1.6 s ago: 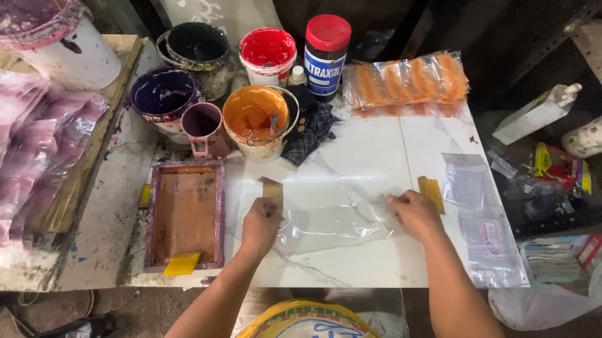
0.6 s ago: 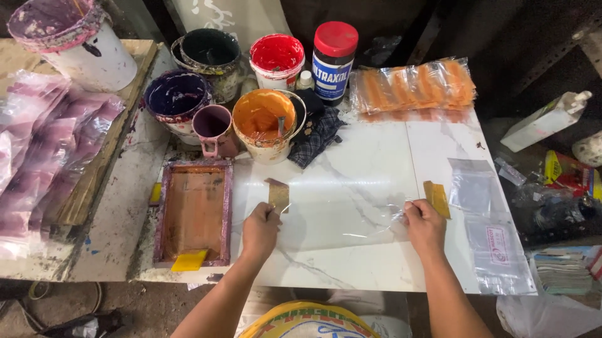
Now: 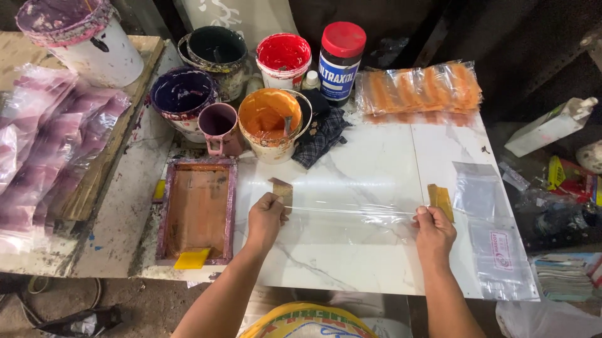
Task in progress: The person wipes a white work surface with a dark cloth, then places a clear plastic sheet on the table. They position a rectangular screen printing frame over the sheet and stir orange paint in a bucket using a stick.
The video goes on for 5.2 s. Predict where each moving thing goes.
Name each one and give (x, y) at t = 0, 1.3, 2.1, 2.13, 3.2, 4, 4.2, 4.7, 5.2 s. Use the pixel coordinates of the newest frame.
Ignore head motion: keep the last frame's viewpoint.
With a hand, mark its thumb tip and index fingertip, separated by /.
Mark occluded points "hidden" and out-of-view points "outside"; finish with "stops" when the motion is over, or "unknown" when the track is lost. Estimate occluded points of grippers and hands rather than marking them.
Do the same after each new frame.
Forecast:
left hand: (279, 201)/(286, 205) (332, 220)/(321, 182) (284, 204)/(288, 201) (283, 202)/(288, 200) (284, 204)/(283, 204) (276, 201)/(280, 202) (283, 206)/(284, 206) (280, 211)/(281, 203) (277, 211)/(274, 198)
right hand: (422, 209)/(417, 214) (421, 225)/(416, 226) (433, 203)/(423, 212) (431, 203)/(422, 212) (410, 207)/(409, 215) (417, 204)/(412, 214) (411, 206)/(406, 216) (409, 216)/(418, 204) (410, 214)/(419, 201)

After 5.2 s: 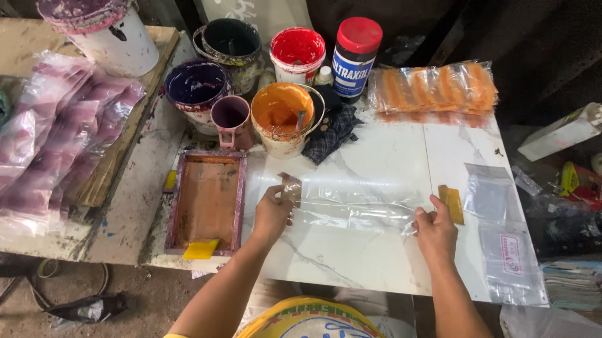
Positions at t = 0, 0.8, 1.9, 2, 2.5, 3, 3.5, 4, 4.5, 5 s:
left hand: (287, 203)/(284, 190) (283, 206)/(275, 185) (284, 190)/(286, 191) (282, 190)/(286, 192) (281, 190)/(286, 196) (284, 180)/(289, 190) (280, 202)/(279, 193) (273, 203)/(267, 192) stops
right hand: (420, 211)/(430, 199) (418, 219)/(429, 203) (420, 201)/(420, 204) (421, 200)/(419, 205) (422, 200)/(418, 208) (424, 198)/(420, 197) (418, 220)/(432, 204) (408, 225)/(418, 211) (409, 229)/(419, 217) (410, 232)/(419, 220)

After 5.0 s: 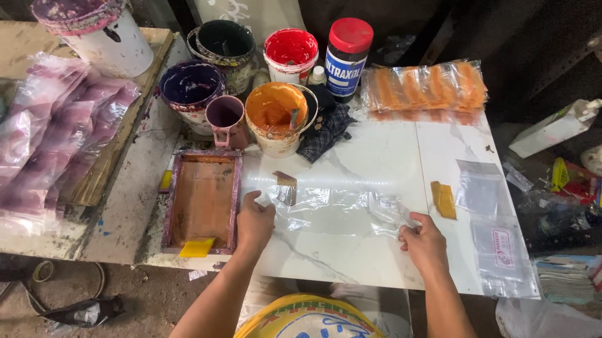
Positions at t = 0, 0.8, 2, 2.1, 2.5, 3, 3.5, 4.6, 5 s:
left hand: (269, 207)/(259, 195) (271, 188)/(264, 178) (310, 220)/(289, 197) (302, 218)/(283, 196) (298, 217)/(281, 196) (306, 222)/(290, 191) (358, 254)/(353, 218) (322, 235)/(301, 202) (329, 230)/(308, 198)
right hand: (403, 229)/(412, 217) (398, 203)/(407, 195) (363, 225)/(381, 204) (364, 226)/(384, 205) (374, 224)/(392, 206) (366, 245)/(378, 218) (367, 247)/(377, 219) (336, 245)/(345, 220) (334, 244)/(344, 218)

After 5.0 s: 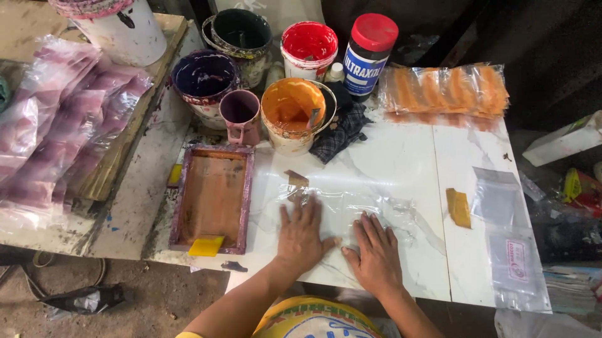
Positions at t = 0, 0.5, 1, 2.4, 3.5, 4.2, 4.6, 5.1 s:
rectangular screen printing frame: (214, 198) (214, 198) (215, 202) (340, 225) (400, 187) (400, 204) (404, 198) (404, 204)
left hand: (341, 236)/(319, 201) (300, 229)/(274, 195) (173, 214)/(175, 208) (306, 235)/(304, 226) (365, 200)/(363, 191) (367, 219)/(365, 207) (370, 211)/(368, 200) (369, 220)/(368, 207)
right hand: (344, 249)/(356, 223) (318, 256)/(319, 232) (252, 242)/(257, 216) (376, 268)/(379, 241) (450, 214)/(437, 203) (448, 233)/(438, 220) (457, 226)/(442, 214) (456, 234)/(443, 221)

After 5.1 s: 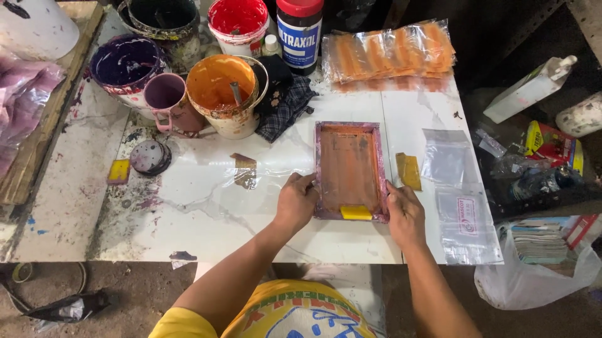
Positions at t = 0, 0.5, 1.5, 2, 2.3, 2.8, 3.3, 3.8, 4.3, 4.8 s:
rectangular screen printing frame: (350, 171) (350, 183) (350, 188) stops
left hand: (315, 190)/(315, 178) (315, 203)/(315, 191) (315, 210)/(315, 195) (314, 210)/(317, 199) (313, 210)/(317, 198) stops
right hand: (396, 193)/(387, 183) (393, 207)/(386, 198) (393, 218)/(389, 200) (390, 219)/(390, 201) (388, 218)/(389, 200) (384, 218)/(388, 202) (381, 217)/(388, 202) (382, 217)/(388, 199) (381, 218)/(387, 199) (381, 216)/(383, 198)

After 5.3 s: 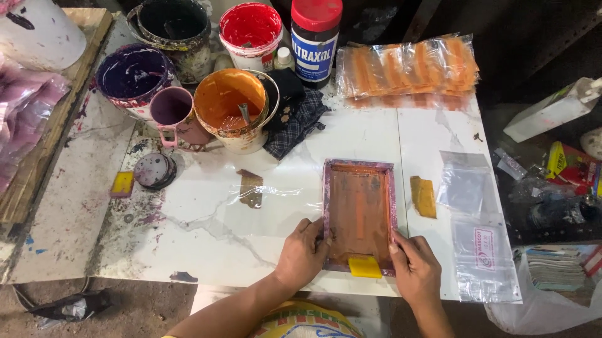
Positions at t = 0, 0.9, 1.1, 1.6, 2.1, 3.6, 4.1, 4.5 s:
bucket of orange paint: (232, 109) (232, 109) (232, 109) (232, 109) (232, 109) (242, 120) (248, 123) (245, 137)
paint stirring stick: (245, 114) (245, 114) (245, 114) (245, 114) (245, 114) (240, 146) (236, 145) (232, 156)
left hand: (326, 236)/(327, 222) (331, 229)/(328, 220) (327, 230)/(327, 220) (310, 237)/(303, 197) (226, 177)/(202, 155) (205, 147)/(212, 148) (199, 144)/(241, 146) (205, 124)/(243, 128)
right hand: (392, 248)/(394, 231) (380, 243)/(389, 230) (382, 239)/(389, 232) (392, 235)/(396, 220) (355, 231)/(357, 208) (245, 147)/(240, 146) (235, 152)/(236, 150) (236, 172)/(234, 172)

